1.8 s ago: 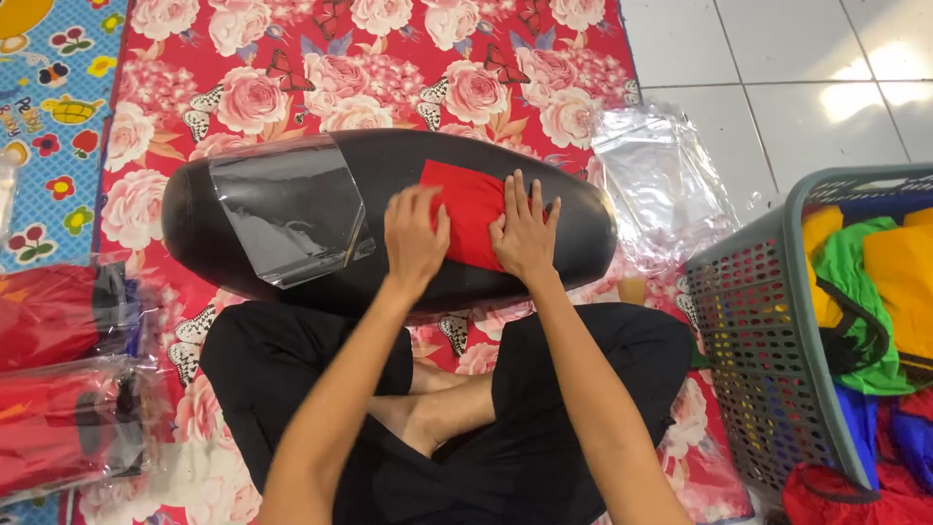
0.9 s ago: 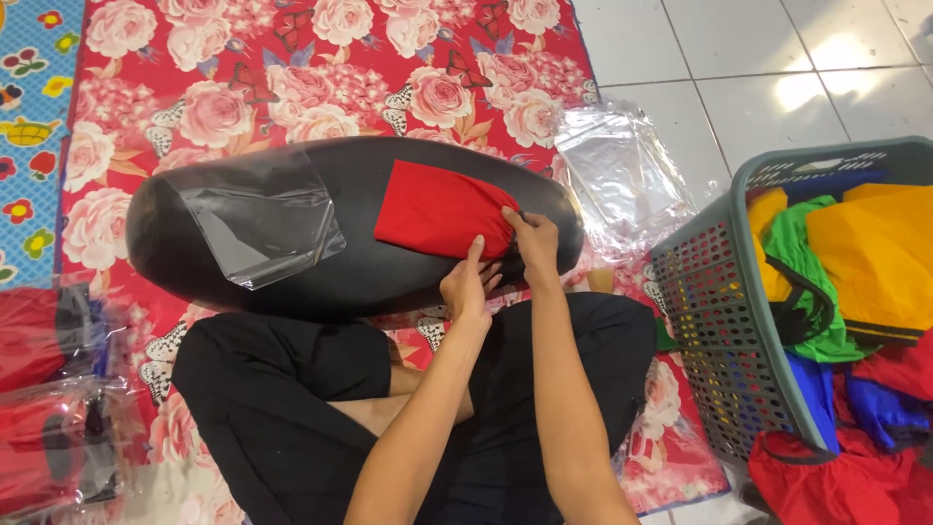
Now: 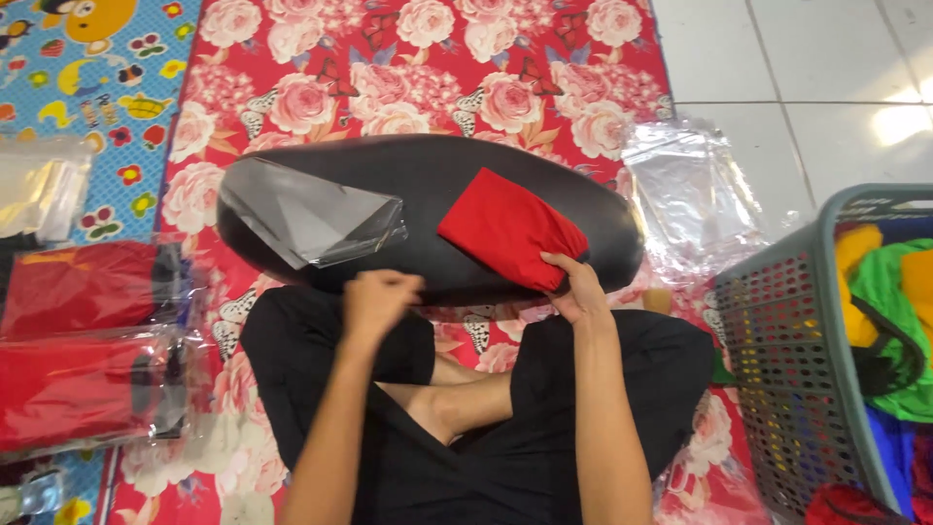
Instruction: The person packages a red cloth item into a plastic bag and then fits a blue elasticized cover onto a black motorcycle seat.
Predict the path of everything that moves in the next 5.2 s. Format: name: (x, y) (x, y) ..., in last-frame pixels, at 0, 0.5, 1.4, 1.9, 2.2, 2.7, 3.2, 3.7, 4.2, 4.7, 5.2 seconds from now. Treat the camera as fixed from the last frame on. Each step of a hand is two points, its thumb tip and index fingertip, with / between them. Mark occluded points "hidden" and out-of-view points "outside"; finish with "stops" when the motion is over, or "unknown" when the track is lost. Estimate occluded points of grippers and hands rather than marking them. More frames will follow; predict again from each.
folded red cloth cover: (512, 229) (501, 242) (492, 239) (490, 266) (468, 306) (458, 335) (482, 314) (478, 315) (472, 312) stops
clear plastic bag: (313, 213) (334, 199) (340, 194) (335, 200) (335, 200) (335, 200) (337, 199) (340, 187) (371, 198) stops
left hand: (416, 278)/(414, 283) (326, 171)/(340, 137) (327, 129)/(319, 122) (396, 227)/(437, 280) (426, 304)/(426, 298) (398, 325)/(408, 311) (336, 255)/(341, 234) (343, 226)/(339, 221) (405, 251)/(394, 236) (407, 249)/(407, 241) (422, 238)/(450, 211)
right hand: (539, 253)/(549, 246) (524, 265)/(536, 251) (519, 264)/(519, 248) (521, 285)/(525, 257) (512, 317)/(511, 277) (499, 362)/(509, 338) (510, 351)/(522, 334) (509, 353)/(518, 335) (501, 346)/(515, 329) (499, 346)/(508, 329) (497, 347)/(503, 329)

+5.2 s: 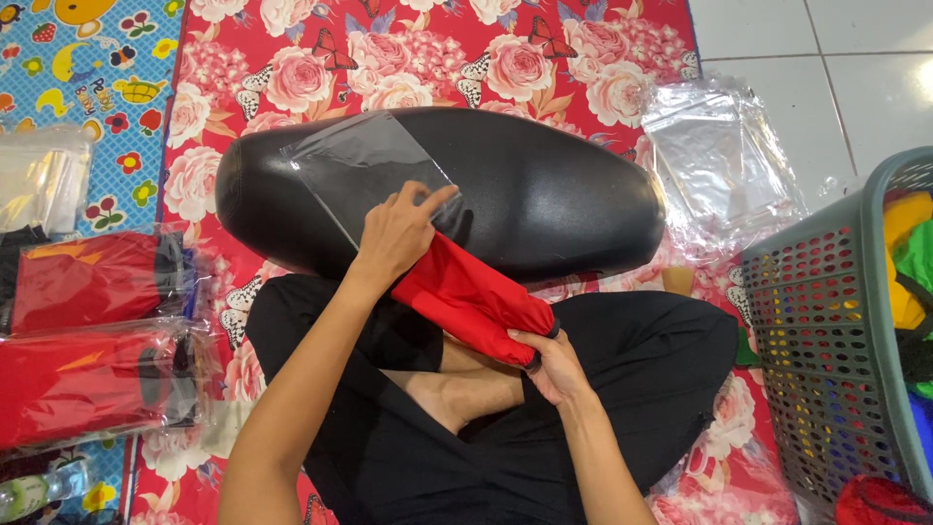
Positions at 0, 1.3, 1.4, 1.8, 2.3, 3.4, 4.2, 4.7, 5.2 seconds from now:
folded red cloth cover: (471, 299) (495, 303) (503, 299) (506, 296) (506, 296) (498, 297) (487, 291) (486, 286) (497, 318)
left hand: (422, 219)/(451, 189) (439, 230)/(458, 196) (435, 231)/(459, 195) (435, 226)/(450, 215) (423, 231)/(435, 215) (431, 233)/(442, 223) (431, 218)/(452, 215) (423, 228)/(459, 196) (425, 223)/(432, 216)
right hand: (503, 331)/(510, 311) (524, 331)/(528, 315) (534, 329)/(538, 313) (536, 326)/(541, 310) (537, 326)/(540, 312) (531, 329)/(534, 316) (522, 321)/(527, 302) (518, 313)/(526, 295) (538, 337)/(537, 315)

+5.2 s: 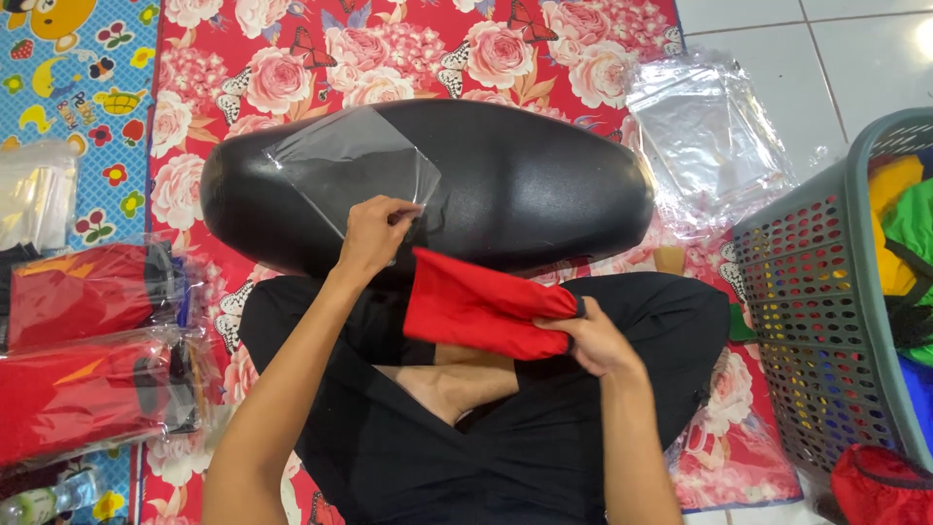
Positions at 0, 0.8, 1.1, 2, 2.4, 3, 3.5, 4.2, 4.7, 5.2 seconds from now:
folded red cloth cover: (487, 308) (425, 283) (419, 274) (446, 286) (466, 294) (556, 302) (551, 302) (556, 312) stops
clear plastic bag: (353, 169) (361, 162) (353, 164) (383, 182) (406, 175) (413, 183) (419, 181) (421, 181) stops
left hand: (411, 217)/(418, 209) (400, 199)/(420, 190) (399, 195)/(417, 181) (424, 178)/(436, 169) (426, 192)/(432, 186) (463, 220)/(472, 215) (474, 224)/(472, 218) (469, 229)/(477, 202) (482, 208)/(480, 209) (495, 207)/(496, 210)
right hand: (528, 324)/(527, 302) (456, 261)/(413, 217) (449, 252)/(409, 198) (479, 277)/(441, 227) (509, 289)/(480, 226) (598, 335)/(608, 301) (591, 333)/(600, 302) (589, 343)/(598, 312) (587, 342)/(593, 313) (584, 337)/(591, 310)

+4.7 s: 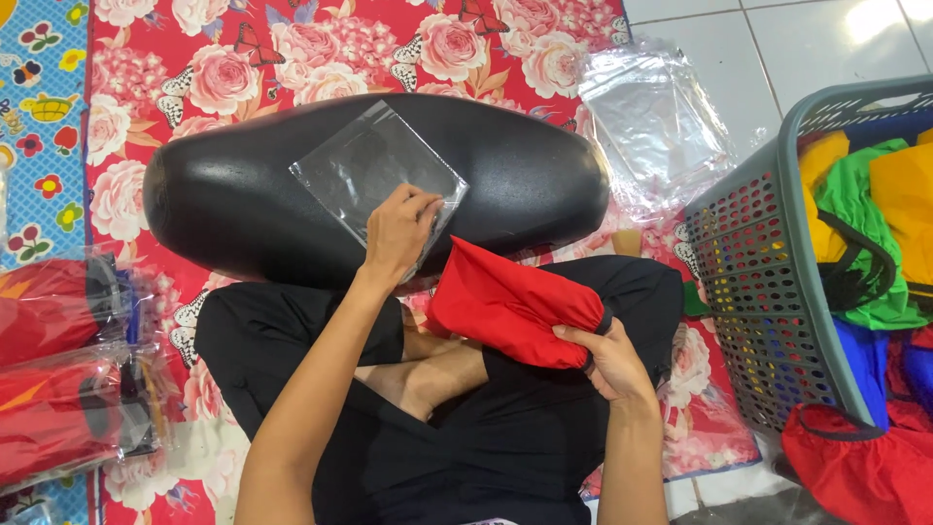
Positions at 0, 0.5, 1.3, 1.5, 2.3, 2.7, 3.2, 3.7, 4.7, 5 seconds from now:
folded red cloth cover: (515, 305) (514, 300) (508, 303) (511, 303) (527, 290) (528, 290) (529, 292) (522, 284) (509, 259) (507, 252)
left hand: (440, 202)/(439, 204) (454, 201)/(455, 204) (456, 222)/(458, 200) (447, 230)/(458, 196) (456, 239)/(472, 197) (456, 238)/(473, 197) (446, 239)/(475, 194) (444, 228)/(479, 200) (435, 231)/(480, 213) (429, 241)/(441, 209)
right hand: (549, 329)/(555, 301) (546, 324)/(553, 297) (536, 322)/(541, 298) (540, 322)/(546, 298) (561, 313)/(567, 285) (563, 312)/(567, 286) (563, 316)/(567, 290) (557, 305)/(560, 278) (547, 280)/(549, 259) (546, 279)/(549, 258)

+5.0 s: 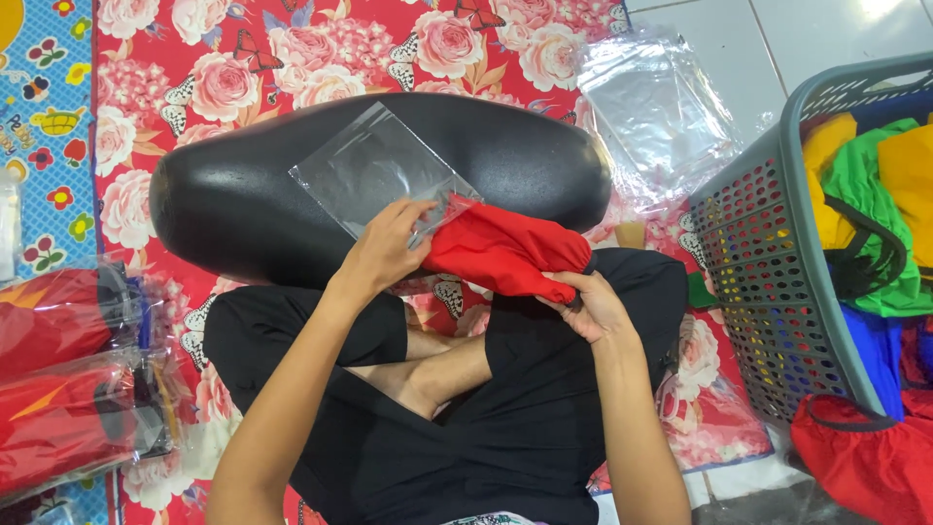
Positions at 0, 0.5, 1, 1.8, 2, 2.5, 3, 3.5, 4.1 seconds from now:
left hand: (426, 241)/(437, 209) (401, 263)/(405, 256) (419, 294)/(395, 290) (453, 245)/(449, 241) (451, 245)/(441, 237) (418, 248)/(415, 232) (410, 244)/(412, 236) (411, 238)/(415, 233) (423, 248)/(409, 239)

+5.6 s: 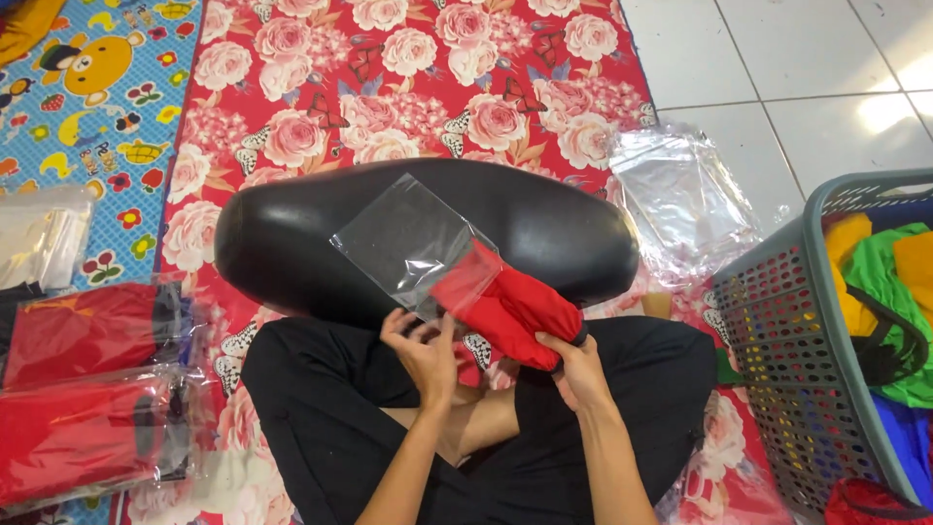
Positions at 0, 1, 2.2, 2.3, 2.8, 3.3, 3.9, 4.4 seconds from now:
folded red cloth cover: (507, 303) (492, 306) (464, 283) (464, 288) (488, 254) (484, 269) (474, 267) (474, 257)
clear plastic bag: (414, 246) (411, 254) (402, 251) (403, 247) (456, 231) (457, 237) stops
left hand: (450, 317)/(399, 312) (480, 302)/(481, 271) (486, 282)/(489, 266) (496, 294)/(500, 277) (547, 300)/(553, 281) (490, 331)/(470, 332) (499, 308)/(490, 303) (506, 314)/(487, 302)
right hand: (525, 328)/(542, 305) (505, 334)/(521, 312) (500, 317)/(505, 308) (498, 326)/(501, 319) (507, 313)/(502, 309) (506, 303)/(511, 300) (517, 277)/(518, 271) (522, 268)/(519, 268)

